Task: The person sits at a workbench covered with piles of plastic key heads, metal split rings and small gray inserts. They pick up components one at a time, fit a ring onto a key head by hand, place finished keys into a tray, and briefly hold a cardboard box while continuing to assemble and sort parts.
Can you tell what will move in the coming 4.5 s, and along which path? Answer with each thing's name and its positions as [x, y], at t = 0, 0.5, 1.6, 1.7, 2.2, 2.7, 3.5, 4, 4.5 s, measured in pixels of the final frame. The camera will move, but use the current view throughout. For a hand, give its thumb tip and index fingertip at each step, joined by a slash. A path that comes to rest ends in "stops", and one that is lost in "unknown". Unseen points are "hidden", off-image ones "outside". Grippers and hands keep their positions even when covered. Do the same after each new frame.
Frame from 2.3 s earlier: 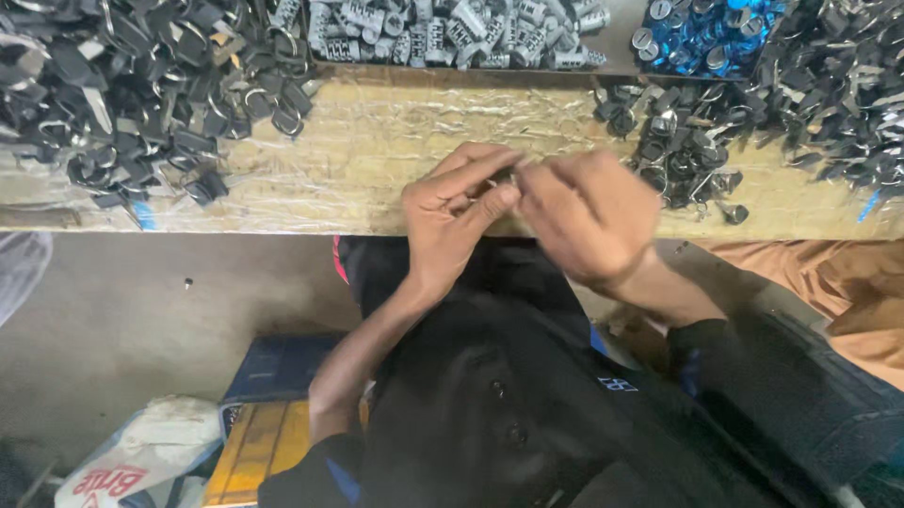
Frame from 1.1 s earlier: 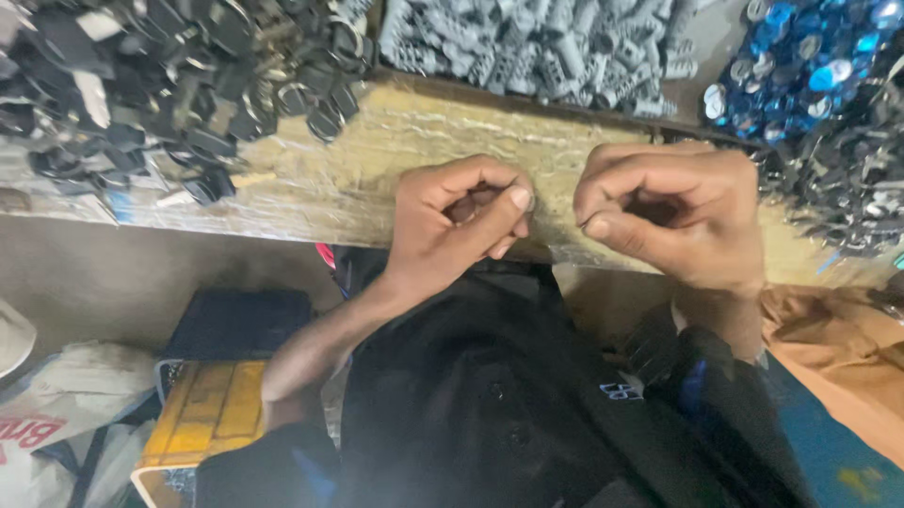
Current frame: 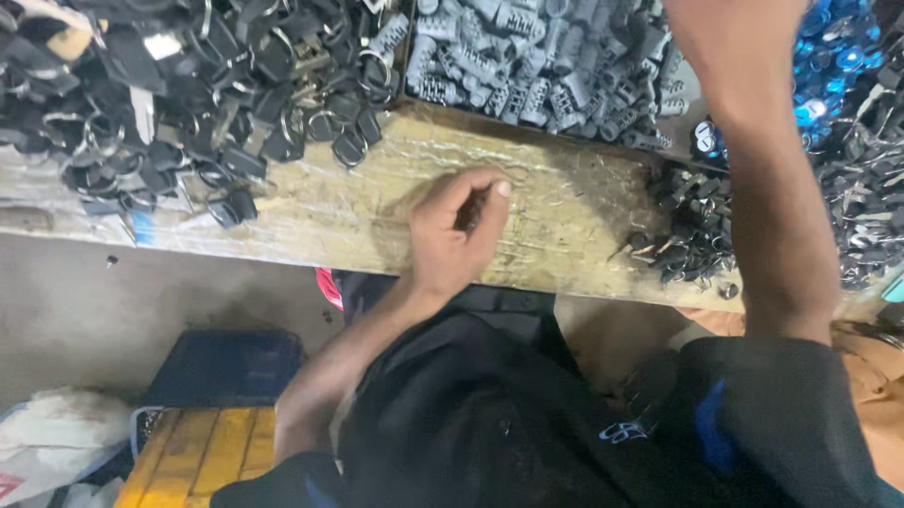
small metal lock shutter: hidden hidden [552, 256] [555, 257] hidden hidden [570, 244] [569, 265] hidden
left hand: [510, 187]/[510, 182] [514, 195]/[514, 191] [538, 255]/[547, 245] [538, 252]/[547, 244] [522, 218]/[526, 215] [524, 207]/[532, 212] [556, 242]/[559, 250] [560, 256]/[560, 263] [566, 259]/[553, 264]

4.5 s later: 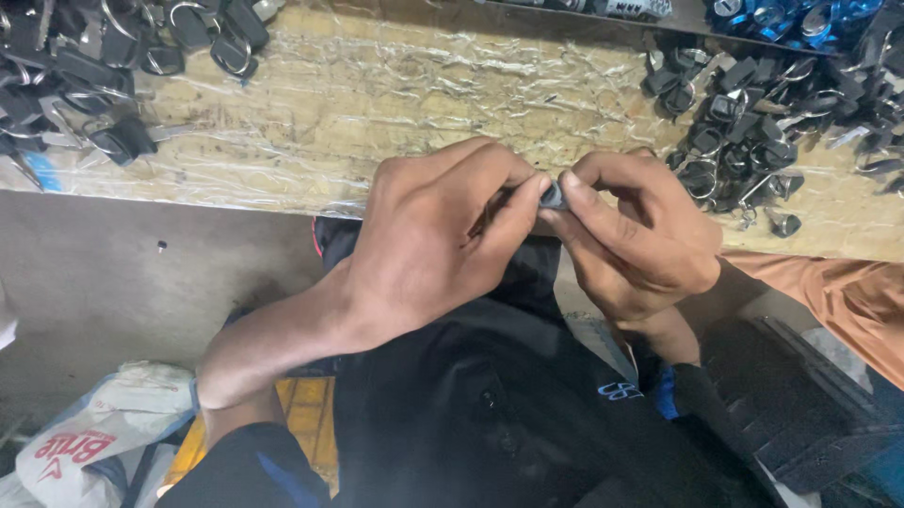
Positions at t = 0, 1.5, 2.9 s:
gray lock cylinder: [552, 196] [466, 141] [467, 176]
black-headed keys on a ring: [638, 161] [638, 161] [608, 175]
left hand: [538, 184]/[522, 191] [473, 146]/[469, 134] [481, 186]/[481, 170]
right hand: [551, 214]/[569, 185] [714, 23]/[735, 28] [606, 185]/[636, 163]

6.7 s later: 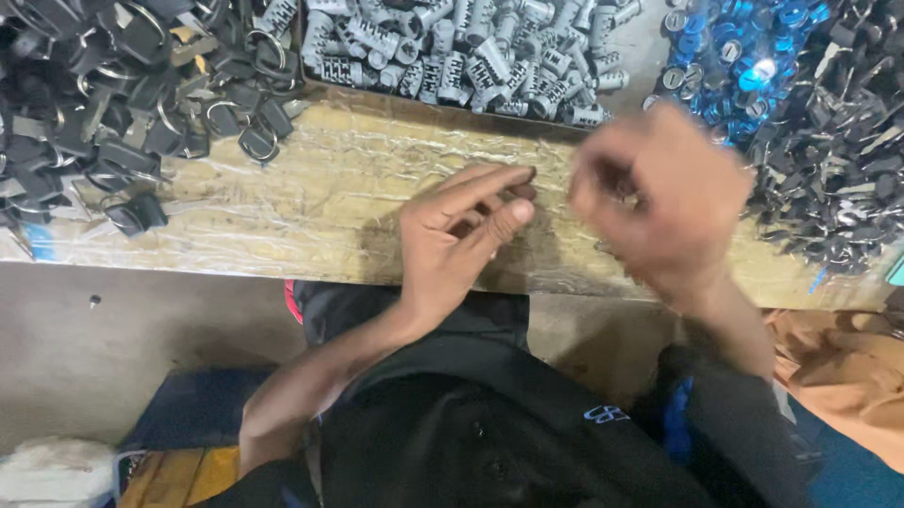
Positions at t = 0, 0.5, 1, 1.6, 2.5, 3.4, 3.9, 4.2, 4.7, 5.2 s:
small metal lock shutter: hidden hidden hidden [537, 248] hidden [532, 255] [504, 243] [515, 246] [534, 251] [556, 257]
left hand: [524, 213]/[524, 176] [478, 194]/[478, 182] [488, 200]/[486, 198] [528, 252]/[519, 246] [477, 187]/[477, 187] [512, 248]/[526, 252] [497, 242]/[507, 242] [485, 210]/[490, 215] [487, 196]/[495, 201] [539, 242]/[553, 260]

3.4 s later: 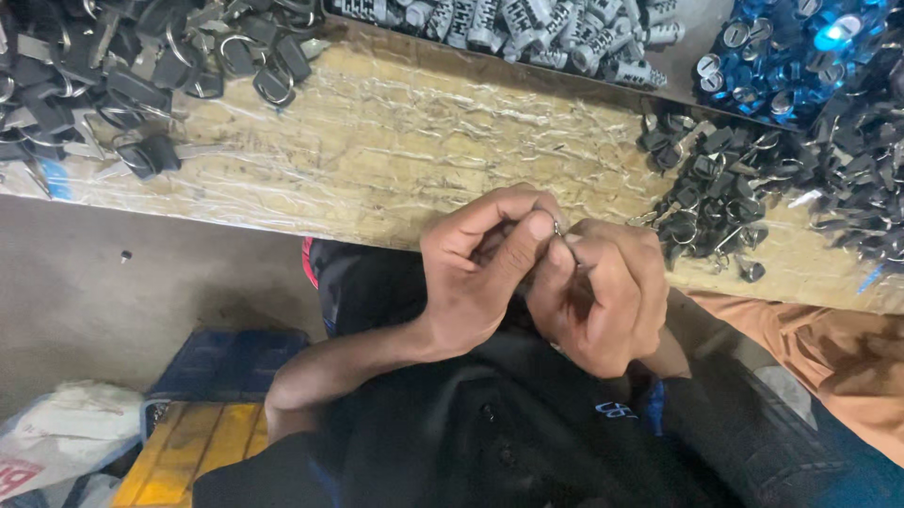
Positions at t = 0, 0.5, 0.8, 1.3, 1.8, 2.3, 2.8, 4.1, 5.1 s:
gray lock cylinder: hidden hidden hidden hidden [602, 230] [578, 228] [569, 213] [528, 167] hidden
small metal lock shutter: [558, 227] [528, 215] [539, 219] [560, 224] [584, 231] hidden hidden hidden hidden
left hand: [536, 220]/[551, 225] [521, 213]/[531, 214] [511, 179]/[515, 185] [513, 164]/[522, 170] [566, 213]/[580, 234] [560, 215]/[551, 213] [563, 219]/[555, 200] [514, 171]/[519, 158] [568, 223]/[573, 217]
right hand: [565, 216]/[587, 222] [544, 236]/[555, 221] [703, 43]/[671, 68] outside [598, 236]/[617, 215] [564, 246]/[588, 220] [551, 233]/[576, 209] unknown

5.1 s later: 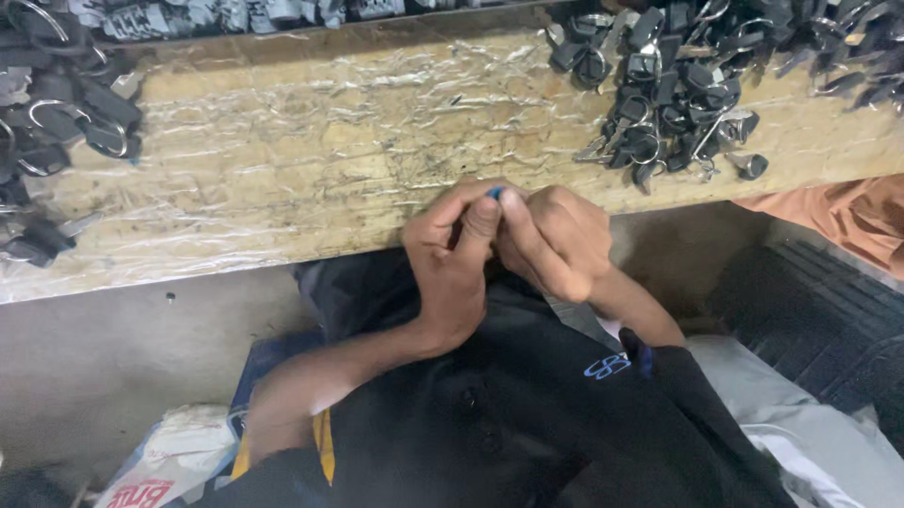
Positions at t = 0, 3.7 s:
blue metal lock cap: [496, 193] [410, 105]
left hand: [510, 175]/[517, 165] [474, 213]/[495, 187]
right hand: [501, 210]/[512, 193] [514, 185]/[493, 192]

